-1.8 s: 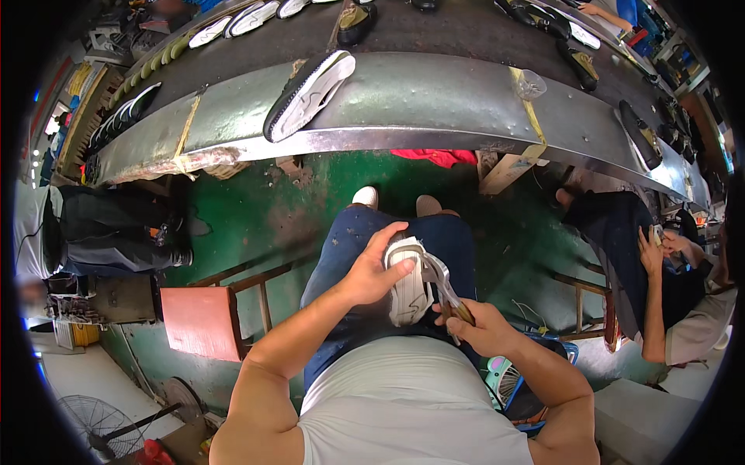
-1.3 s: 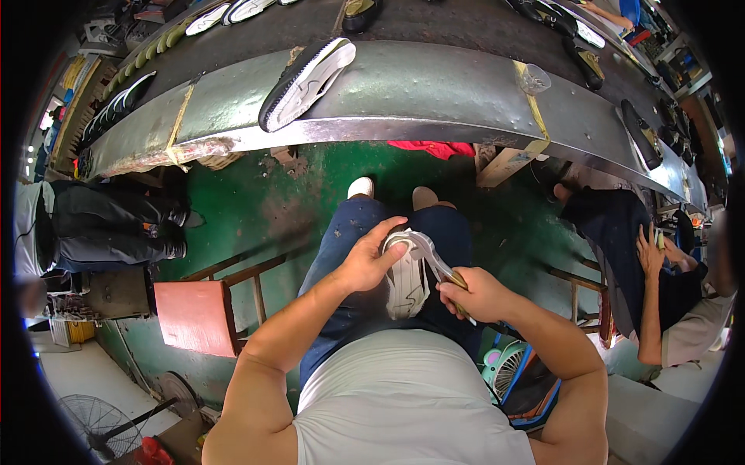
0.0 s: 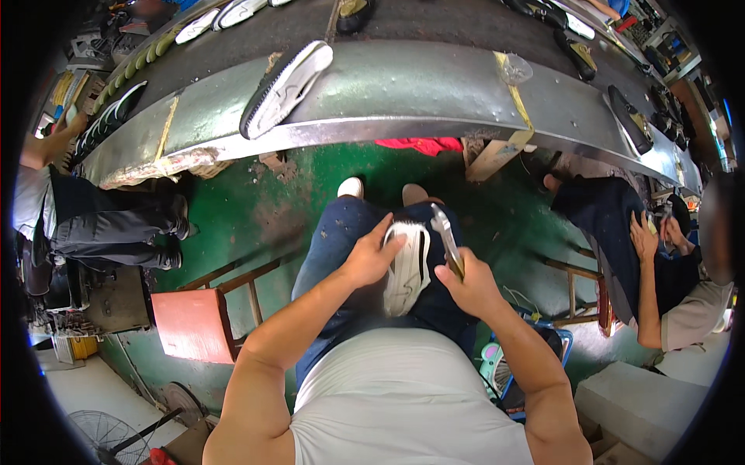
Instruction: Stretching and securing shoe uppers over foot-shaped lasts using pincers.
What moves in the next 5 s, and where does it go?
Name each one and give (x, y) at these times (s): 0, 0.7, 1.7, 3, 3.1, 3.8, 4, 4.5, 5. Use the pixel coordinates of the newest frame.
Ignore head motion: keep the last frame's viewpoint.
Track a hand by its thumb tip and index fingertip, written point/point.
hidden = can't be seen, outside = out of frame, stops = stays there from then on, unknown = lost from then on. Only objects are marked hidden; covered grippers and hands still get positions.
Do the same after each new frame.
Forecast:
metal lasting pincers: (448, 242) (458, 254) (431, 270) (451, 277) (464, 279) (434, 286) (433, 283) (422, 280) (431, 275)
black and olive shoe on last, white underside: (405, 267) (417, 264) (415, 260) (412, 261) (415, 251) (414, 269) (418, 269) (407, 263) (413, 263)
left hand: (401, 239)/(390, 216) (402, 305)/(395, 251) (390, 266)/(385, 247) (396, 303)/(385, 261) (388, 283)/(387, 233) (395, 274)/(397, 265) (400, 275)/(403, 270) (400, 262)/(392, 243) (401, 266)/(404, 237)
right hand: (434, 273)/(449, 261) (450, 284)/(459, 273) (443, 281)/(443, 261) (448, 300)/(452, 303) (455, 303)/(454, 301) (451, 310)/(448, 282) (451, 309)/(452, 291) (425, 303)/(430, 300) (432, 292)/(428, 291)

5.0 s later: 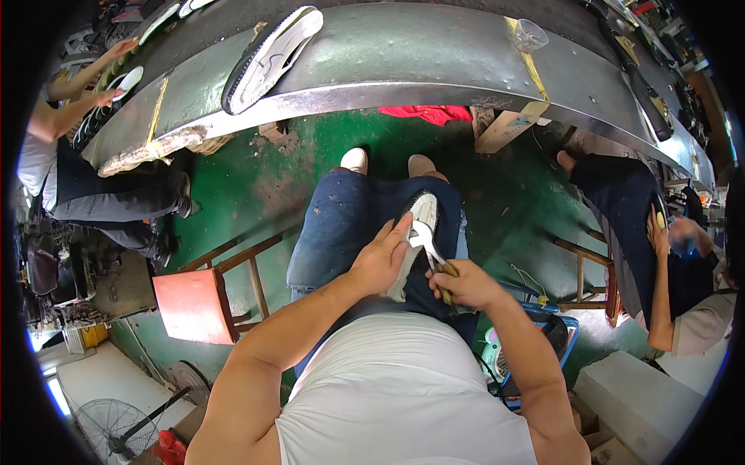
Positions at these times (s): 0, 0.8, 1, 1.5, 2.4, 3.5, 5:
metal lasting pincers: (434, 256) (439, 245) (460, 245) (455, 243) (458, 255) (416, 249) (461, 261)
black and olive shoe on last, white underside: (414, 242) (412, 245) (404, 243) outside outside stops
black and olive shoe on last, white underside: (272, 58) (272, 58) (272, 58) (273, 64) (273, 74) (387, 246) (385, 268)
left hand: (402, 245)/(406, 214) (401, 279)/(390, 234) (390, 265)/(386, 229) outside (288, 8)/(286, 10) (376, 217)/(376, 189) (384, 288)/(380, 234)
right hand: (434, 274)/(430, 272) (445, 267)/(450, 268) (458, 265)/(455, 271) (459, 253)/(449, 263) (450, 285)/(461, 277) (410, 264)/(404, 272) (440, 288)/(444, 277)

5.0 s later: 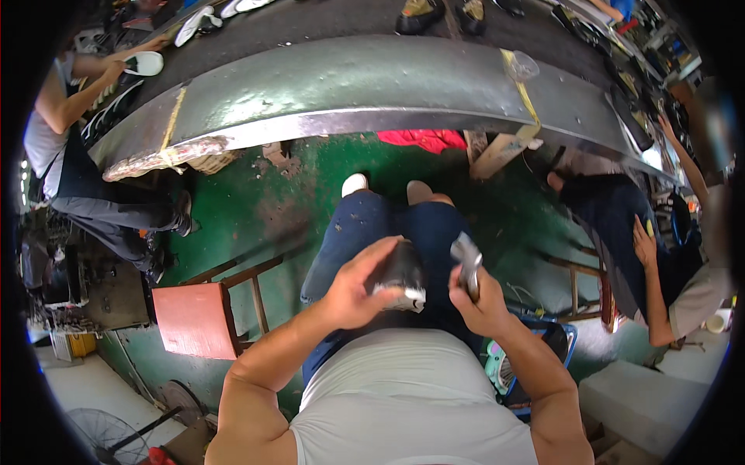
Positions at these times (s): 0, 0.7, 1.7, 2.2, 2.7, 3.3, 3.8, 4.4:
metal lasting pincers: (469, 265) (422, 249) (478, 268) (446, 295) (446, 297) (419, 288) (448, 285) (453, 273)
black and olive shoe on last, white underside: (398, 277) (403, 299) (426, 265) (431, 272) (430, 265) (422, 255) (426, 258) (431, 258)
left hand: (401, 291)/(398, 240) (411, 328)/(392, 285) (418, 291)/(412, 250) (420, 233)/(418, 245) (405, 309)/(408, 255) (384, 244)/(396, 250) (395, 248)/(403, 252) (415, 273)/(426, 246)
right hand: (451, 291)/(454, 282) (413, 274)/(410, 263) (471, 290)/(469, 280) (468, 307)/(468, 290) (465, 316)/(463, 298) (423, 309)/(430, 303) (456, 309)/(458, 293) (461, 287)/(466, 279)

